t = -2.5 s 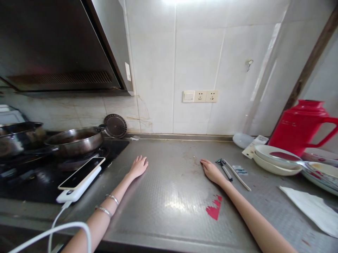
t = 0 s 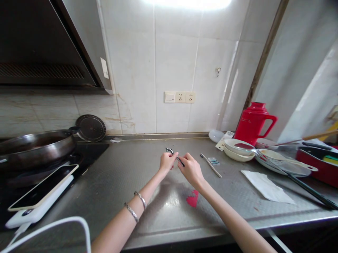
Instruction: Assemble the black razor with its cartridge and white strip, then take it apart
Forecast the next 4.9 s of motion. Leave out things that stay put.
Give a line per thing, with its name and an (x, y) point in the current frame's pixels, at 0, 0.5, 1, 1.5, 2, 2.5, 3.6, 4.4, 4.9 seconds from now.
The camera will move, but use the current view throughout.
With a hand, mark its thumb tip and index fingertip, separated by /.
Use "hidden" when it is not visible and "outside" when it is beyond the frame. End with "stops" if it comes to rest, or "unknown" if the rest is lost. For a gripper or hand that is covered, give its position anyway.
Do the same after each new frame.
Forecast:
black razor: (176, 157) (160, 161) (154, 163) (154, 162) (154, 161) (155, 161) (154, 160) (158, 166) (158, 166)
long white strip: (211, 166) (211, 166) (211, 166) (211, 166) (210, 165) (193, 162) (161, 162) (167, 165) (167, 165)
left hand: (177, 153)/(176, 161) (162, 157)/(161, 163) (157, 162)/(153, 165) (157, 162)/(152, 167) (156, 165)/(153, 169) (156, 165)/(154, 168) (157, 162)/(154, 167) (155, 151)/(153, 159) (162, 149)/(160, 157)
right hand: (180, 162)/(179, 162) (184, 165)/(182, 165) (195, 167)/(192, 166) (211, 163)/(211, 164) (210, 165)/(213, 169) (193, 162)/(196, 168) (162, 165)/(164, 166) (191, 156)/(187, 154) unknown

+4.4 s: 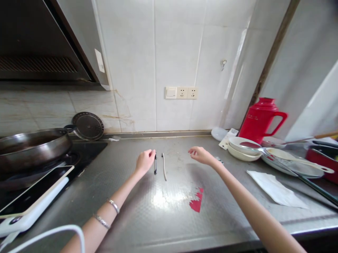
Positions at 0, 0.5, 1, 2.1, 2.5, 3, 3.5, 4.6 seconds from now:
razor cartridge pack: (218, 161) (218, 161) hidden (217, 158) (196, 155) (173, 165) (172, 159) (170, 160)
left hand: (155, 151)/(153, 160) (162, 149)/(161, 158) (162, 151)/(161, 160) (161, 153)/(160, 160) (171, 162)/(171, 159) (174, 173)/(172, 162) (173, 165)/(171, 156) (171, 164)/(168, 158)

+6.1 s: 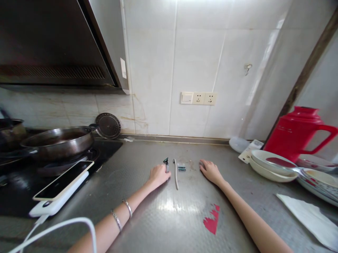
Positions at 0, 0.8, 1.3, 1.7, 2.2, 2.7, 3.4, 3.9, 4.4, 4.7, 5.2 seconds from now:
left hand: (169, 173)/(165, 174) (171, 173)/(168, 175) (153, 160)/(152, 157) (151, 161)/(150, 157) (151, 161)/(150, 157) (169, 164)/(166, 166) (171, 162)/(168, 166) (164, 158)/(165, 161) (166, 159)/(166, 165) stops

